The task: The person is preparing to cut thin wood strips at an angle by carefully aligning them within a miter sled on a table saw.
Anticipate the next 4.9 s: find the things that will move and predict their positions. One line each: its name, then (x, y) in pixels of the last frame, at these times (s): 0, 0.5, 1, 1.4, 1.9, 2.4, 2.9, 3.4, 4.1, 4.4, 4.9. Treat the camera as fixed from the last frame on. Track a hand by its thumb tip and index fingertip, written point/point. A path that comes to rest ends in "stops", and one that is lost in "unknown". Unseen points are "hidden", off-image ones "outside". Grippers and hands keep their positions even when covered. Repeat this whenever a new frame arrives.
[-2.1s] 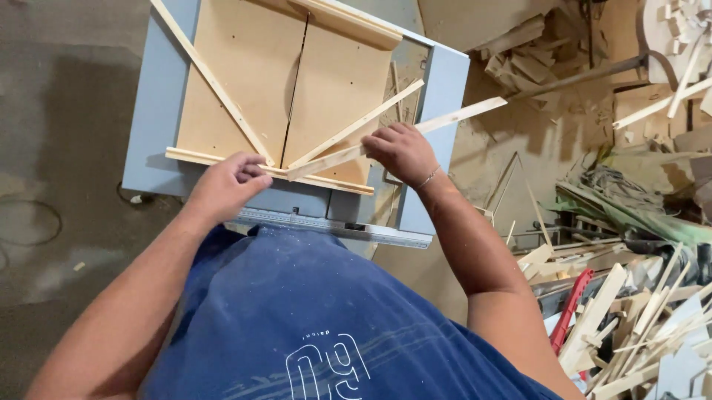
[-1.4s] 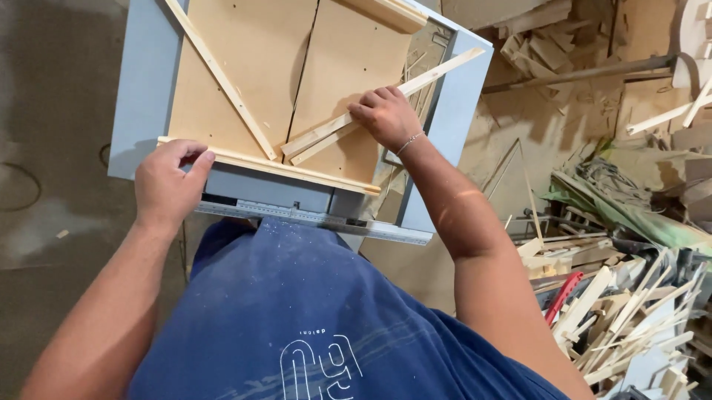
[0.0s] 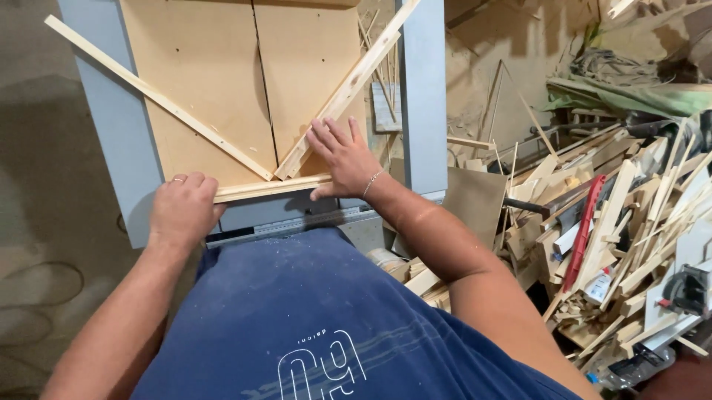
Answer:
wooden miter sled: (260, 80) (260, 66) (256, 37) (250, 6) outside (251, 18) (264, 86) stops
shorter pine strip: (349, 87) (343, 83) (339, 55) (338, 27) (334, 12) (338, 40) (351, 84) (347, 86) (345, 94) stops
small wood offcut: hidden hidden hidden hidden hidden (230, 198) (230, 198) (262, 185) (291, 181) (298, 186) hidden
left hand: (222, 200)/(209, 194) (218, 189)/(208, 187) (212, 157)/(201, 153) (209, 143)/(196, 133) (211, 124)/(196, 108) (207, 146)/(197, 137) (224, 197)/(210, 193) (260, 171)/(259, 162) (263, 173)/(261, 165) (269, 168)/(269, 165) (281, 172)/(276, 171)
right hand: (311, 199)/(307, 133) (324, 181)/(301, 128) (323, 151)/(296, 100) (323, 134)/(293, 82) (317, 119)/(290, 61) (320, 141)/(292, 86) (314, 145)/(308, 131) (313, 142)/(309, 133) (310, 148)/(306, 134) stops

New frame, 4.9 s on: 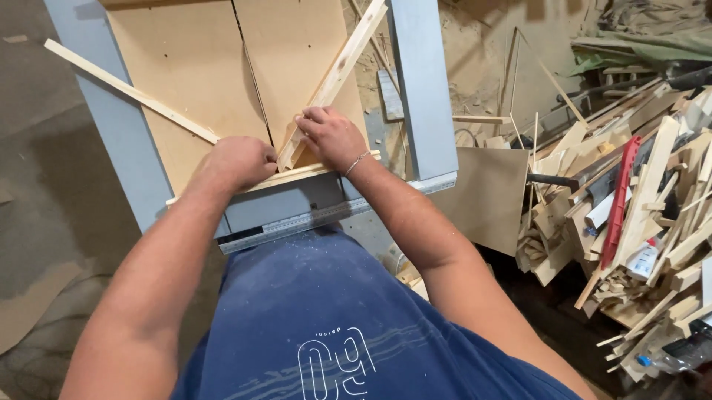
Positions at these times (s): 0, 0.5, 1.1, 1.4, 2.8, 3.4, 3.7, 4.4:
wooden miter sled: (249, 76) (249, 76) (248, 77) (244, 56) (234, 18) (251, 81) (253, 83) (252, 74)
shorter pine strip: (334, 82) (333, 79) (333, 69) (324, 49) (307, 15) (322, 64) (324, 65) (328, 59)
left hand: (275, 167)/(272, 166) (260, 167)/(262, 168) (240, 195)/(218, 189) (235, 175)/(212, 168) (226, 131)/(200, 123) (234, 184)/(217, 186) (231, 180)/(219, 181) (222, 176)/(217, 177)
right hand: (302, 141)/(297, 125) (298, 147)/(297, 123) (320, 178)/(291, 125) (318, 155)/(285, 104) (299, 116)/(270, 58) (302, 141)/(291, 109) (300, 122)/(293, 108) (299, 116)/(298, 107)

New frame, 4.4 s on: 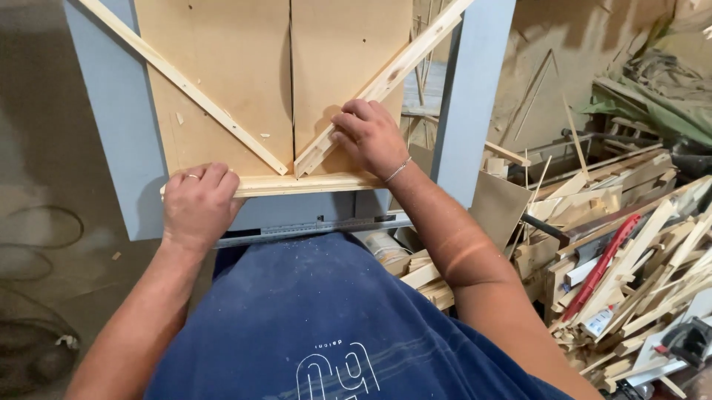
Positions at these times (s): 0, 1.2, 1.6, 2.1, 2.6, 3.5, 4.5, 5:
wooden miter sled: (293, 73) (290, 22) (291, 10) (290, 2) outside (287, 45) (290, 90) (292, 87)
shorter pine strip: (385, 82) (383, 45) (386, 37) (385, 31) (388, 19) (380, 69) (369, 99) (371, 95)
left hand: (233, 184)/(227, 185) (228, 151)/(219, 140) (235, 144)/(218, 134) (240, 139)/(217, 126) (244, 130)/(215, 112) (249, 171)/(222, 166) (240, 192)/(222, 187) (239, 189)/(224, 187)
right hand: (334, 135)/(336, 125) (333, 84)/(337, 71) (334, 78)/(336, 62) (333, 71)/(336, 54) (333, 59)/(336, 44) (330, 113)/(333, 99) (318, 148)/(329, 116) (319, 149)/(331, 117)

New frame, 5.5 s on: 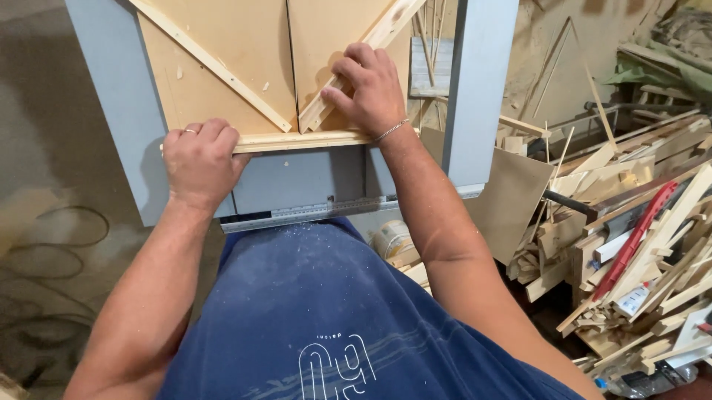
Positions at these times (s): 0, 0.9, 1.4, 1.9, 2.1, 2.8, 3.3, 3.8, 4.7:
wooden miter sled: (291, 42) (291, 34) (292, 29) (290, 20) (290, 16) (289, 8) (289, 3) outside outside
shorter pine strip: (373, 47) (367, 39) (367, 32) (368, 22) (369, 18) (373, 8) (373, 3) outside outside
left hand: (239, 154)/(227, 151) (227, 137)/(226, 136) (246, 140)/(227, 129) (249, 131)/(223, 122) (240, 124)/(223, 115) (242, 121)/(220, 106) (238, 113)/(218, 101) (235, 108)/(216, 93) (247, 78)/(212, 59)
right hand: (325, 92)/(336, 73) (326, 77)/(340, 64) (326, 73)/(341, 60) (325, 64)/(340, 50) (325, 60)/(338, 44) (323, 47)/(336, 33) (321, 41)/(337, 28) (320, 33)/(336, 18) (321, 1)/outside

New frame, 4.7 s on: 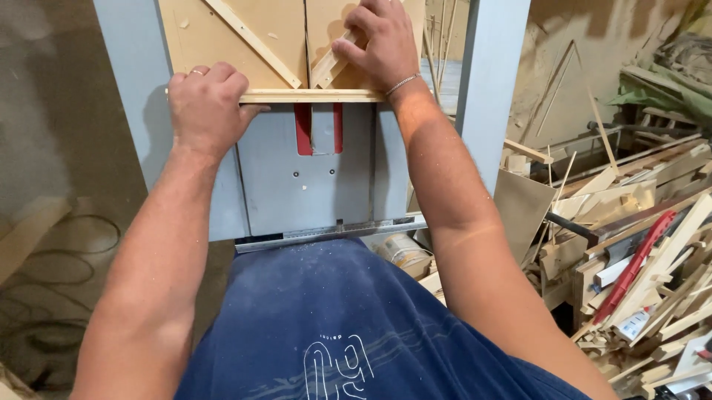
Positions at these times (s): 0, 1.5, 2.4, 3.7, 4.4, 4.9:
wooden miter sled: (305, 22) (307, 72) stops
shorter pine strip: (367, 24) (403, 142) outside outside stops
long pine strip: hidden hidden hidden outside outside (92, 346)
left hand: (265, 110)/(235, 95) (259, 150)/(253, 149) (348, 339)/(320, 316) outside outside unknown
right hand: (338, 45)/(350, 31) (369, 121)/(367, 109) (467, 296)/(445, 313) outside/(166, 384) (206, 375)/(207, 355) outside

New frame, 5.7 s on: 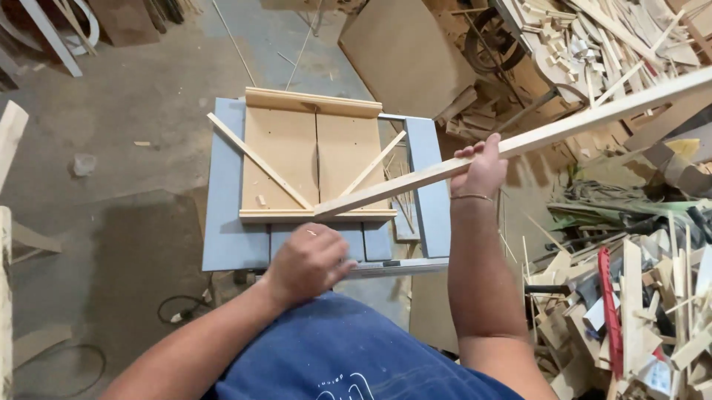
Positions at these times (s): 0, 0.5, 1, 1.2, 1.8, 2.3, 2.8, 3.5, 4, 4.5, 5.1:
wooden miter sled: (317, 159) (317, 159) (317, 159) (317, 159) (317, 159) (315, 156) (314, 153) (313, 144) (313, 143) (313, 142) (315, 153)
long pine strip: (512, 147) (450, 181) (442, 190) (428, 198) (423, 187) (430, 187) (426, 183) (425, 178) (424, 175) (423, 174) (428, 179)
left hand: (357, 262)/(345, 251) (386, 188)/(383, 186) (384, 203)/(378, 197) (378, 203)/(372, 200) (327, 214)/(323, 194) (285, 212)/(270, 210) (285, 205)/(269, 205) (284, 197)/(267, 193) (283, 196)/(267, 192) (283, 193)/(269, 190) (286, 206)/(270, 208)
right hand: (497, 136)/(495, 148) (448, 174)/(440, 184) (384, 225)/(383, 191) (375, 221)/(378, 202) (373, 213)/(367, 192) (379, 215)/(366, 194) (377, 207)/(365, 191) (379, 202)/(365, 180) (378, 200)/(365, 179) (378, 199)/(365, 179) (377, 199)/(365, 188)

